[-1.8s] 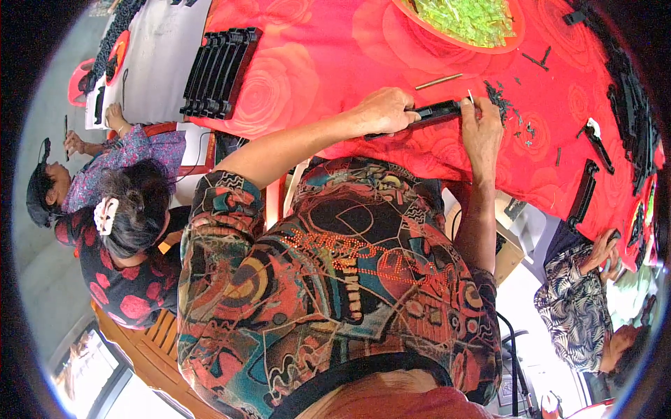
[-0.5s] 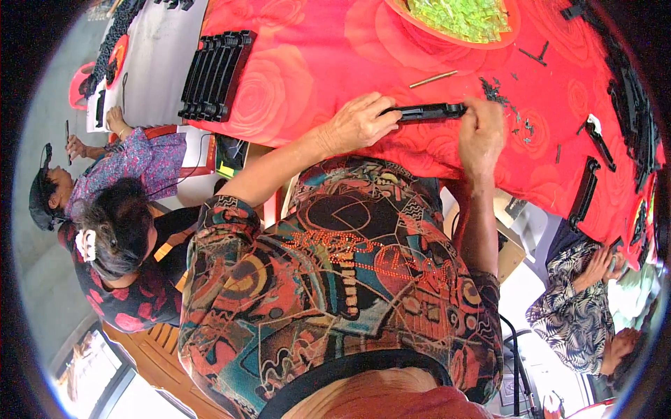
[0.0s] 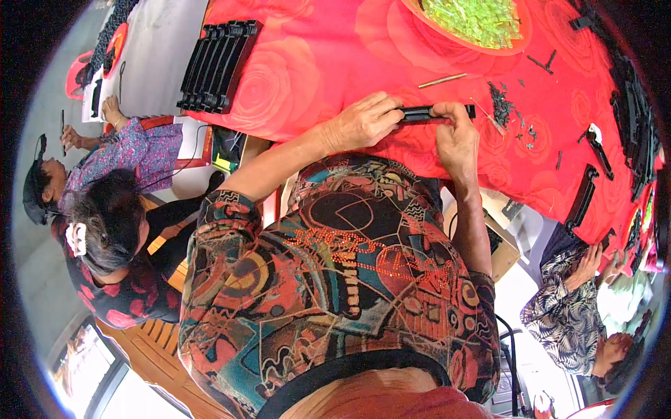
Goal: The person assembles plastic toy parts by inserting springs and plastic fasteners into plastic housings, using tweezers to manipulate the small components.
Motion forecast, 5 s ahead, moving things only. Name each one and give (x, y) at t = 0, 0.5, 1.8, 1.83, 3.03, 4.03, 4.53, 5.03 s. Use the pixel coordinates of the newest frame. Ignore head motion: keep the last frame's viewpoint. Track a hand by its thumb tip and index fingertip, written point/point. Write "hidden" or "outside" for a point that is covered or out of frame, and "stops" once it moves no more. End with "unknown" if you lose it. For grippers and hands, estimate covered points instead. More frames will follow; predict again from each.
left hand: (393, 125)/(400, 115) (396, 127)/(411, 112) (392, 117)/(416, 111) (391, 117)/(416, 111) (396, 122)/(416, 107) (389, 120)/(406, 109) stops
right hand: (444, 127)/(438, 109) (442, 124)/(444, 103) (462, 108)/(465, 92) (468, 106)/(471, 90) (500, 127)/(505, 124) (475, 119)/(470, 109) (462, 116)/(457, 108) (462, 117)/(457, 109)

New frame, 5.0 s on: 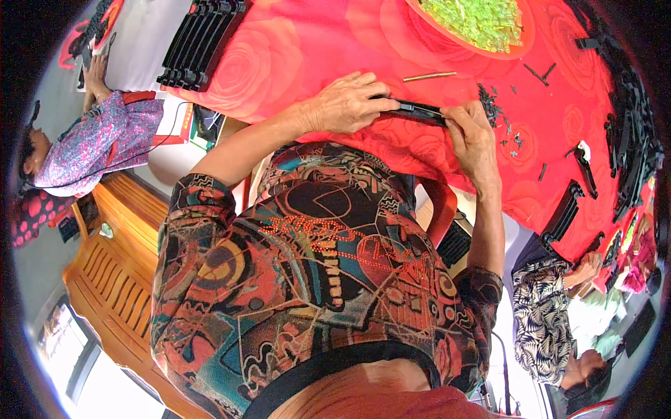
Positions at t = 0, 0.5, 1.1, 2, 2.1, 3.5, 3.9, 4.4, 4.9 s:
thin metal tweezers: hidden (456, 118) hidden hidden hidden (434, 108) (461, 83) (442, 92) (435, 95)
left hand: (373, 112)/(396, 104) (375, 113)/(395, 104) (375, 113)/(395, 106) (373, 114)/(401, 105) (374, 114)/(401, 105) (381, 109)/(405, 107) (387, 111)/(409, 108) (397, 115)/(416, 111) (393, 122)/(415, 116)
right hand: (451, 120)/(447, 111) (451, 121)/(450, 113) (444, 118)/(446, 113) (439, 118)/(442, 115) (439, 118)/(443, 115) (446, 115)/(449, 113) (445, 104)/(461, 100) (428, 110)/(450, 109) (425, 114)/(446, 112)

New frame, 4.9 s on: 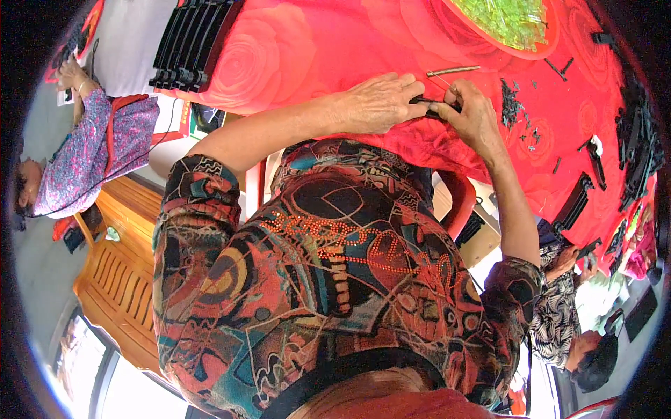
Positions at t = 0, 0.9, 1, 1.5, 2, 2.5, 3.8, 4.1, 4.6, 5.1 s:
black plastic housing: (415, 105) (419, 107) (420, 104) (417, 96) (417, 91) (420, 94) (424, 94) (423, 95) (426, 99) (423, 93)
left hand: (401, 115)/(425, 108) (405, 114)/(425, 107) (404, 113)/(423, 107) (404, 101)/(426, 98) (403, 99)/(426, 96) (404, 100)/(426, 98) (410, 102)/(423, 99) (407, 101)/(425, 99) (410, 106)/(424, 104) (410, 100)/(423, 98)
right hand: (435, 106)/(457, 104) (446, 106)/(458, 101) (451, 105)/(457, 103) (460, 89)/(459, 86) (443, 96)/(450, 91) (447, 100)/(451, 94) (446, 101)/(451, 95) (445, 100)/(452, 95) (449, 108)/(453, 102) (445, 98)/(453, 92)

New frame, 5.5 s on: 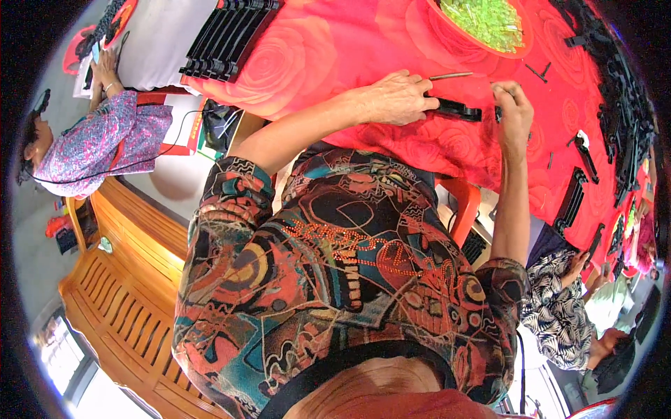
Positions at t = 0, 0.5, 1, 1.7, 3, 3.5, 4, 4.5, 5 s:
black plastic housing: (432, 104) (428, 101) (427, 96) (406, 93) (406, 88) (404, 84) (389, 86) stops
thin metal tweezers: hidden hidden hidden (499, 76) (439, 86) (434, 82) (438, 86) (440, 88) (418, 84)
left hand: (420, 115)/(431, 104) (425, 113)/(433, 101) (421, 108)/(424, 101) (403, 103)/(414, 93) (399, 98)/(408, 91) (399, 96)/(406, 90) (374, 95)/(377, 64) (378, 98)/(379, 74) (380, 98)/(383, 73)
right hand: (495, 88)/(492, 88) (494, 110)/(492, 109) (479, 110)/(478, 107) (487, 85)/(487, 81) (432, 85)/(433, 83) (428, 79)/(431, 77) (435, 87)/(436, 84) (438, 87)/(439, 84) (417, 82)/(418, 80)

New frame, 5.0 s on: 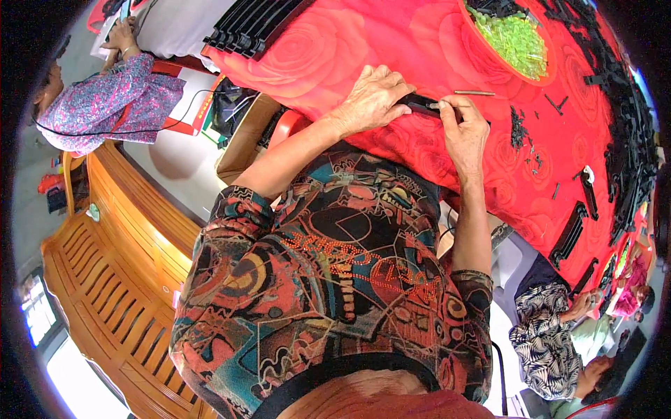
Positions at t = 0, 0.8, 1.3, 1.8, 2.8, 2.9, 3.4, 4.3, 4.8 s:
black plastic housing: (419, 103) (418, 106) (378, 66) (293, 26) (291, 18) (291, 18) (300, 19) (266, 31) (266, 31)
thin metal tweezers: (446, 106) (453, 102) (480, 127) (466, 128) (443, 130) (443, 130) (464, 130) (530, 144) (531, 132)
left hand: (405, 112)/(413, 89) (416, 114)/(425, 90) (367, 87)/(354, 65) (303, 44)/(289, 30) (298, 33)/(291, 30) (299, 32)/(292, 30) (308, 29)/(296, 22) (354, 89)/(346, 65) (355, 91)/(348, 69)
right hand: (445, 104)/(446, 102) (454, 102)/(455, 97) (478, 122)/(476, 116) unknown

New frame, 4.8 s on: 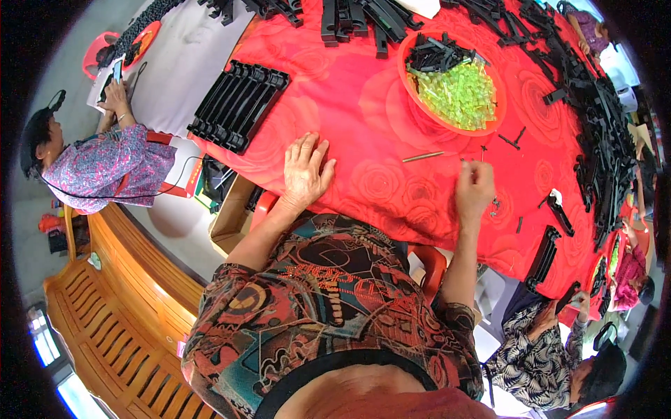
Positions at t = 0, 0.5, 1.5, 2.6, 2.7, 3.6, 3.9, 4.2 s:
black plastic housing: (380, 40) (380, 40) (351, 72) (384, 156) (383, 157) (389, 155) (398, 158) (399, 156)
thin brass rod: (424, 157) (423, 159) (420, 159) hidden hidden (443, 155) (447, 160) (447, 162)
left hand: (333, 160)/(326, 142) (344, 132)/(343, 118) (338, 100)/(340, 79) (350, 160)/(356, 143) (350, 161)/(356, 143) (360, 151)/(357, 142) (370, 152)/(368, 142) (369, 163)/(373, 139)
right hand: (467, 163)/(470, 169) (420, 165)/(425, 153) (416, 164)/(422, 154) (423, 168)/(429, 151) (421, 168)/(428, 150) (438, 152)/(442, 156) (442, 161)/(448, 161) (460, 153)/(464, 151)

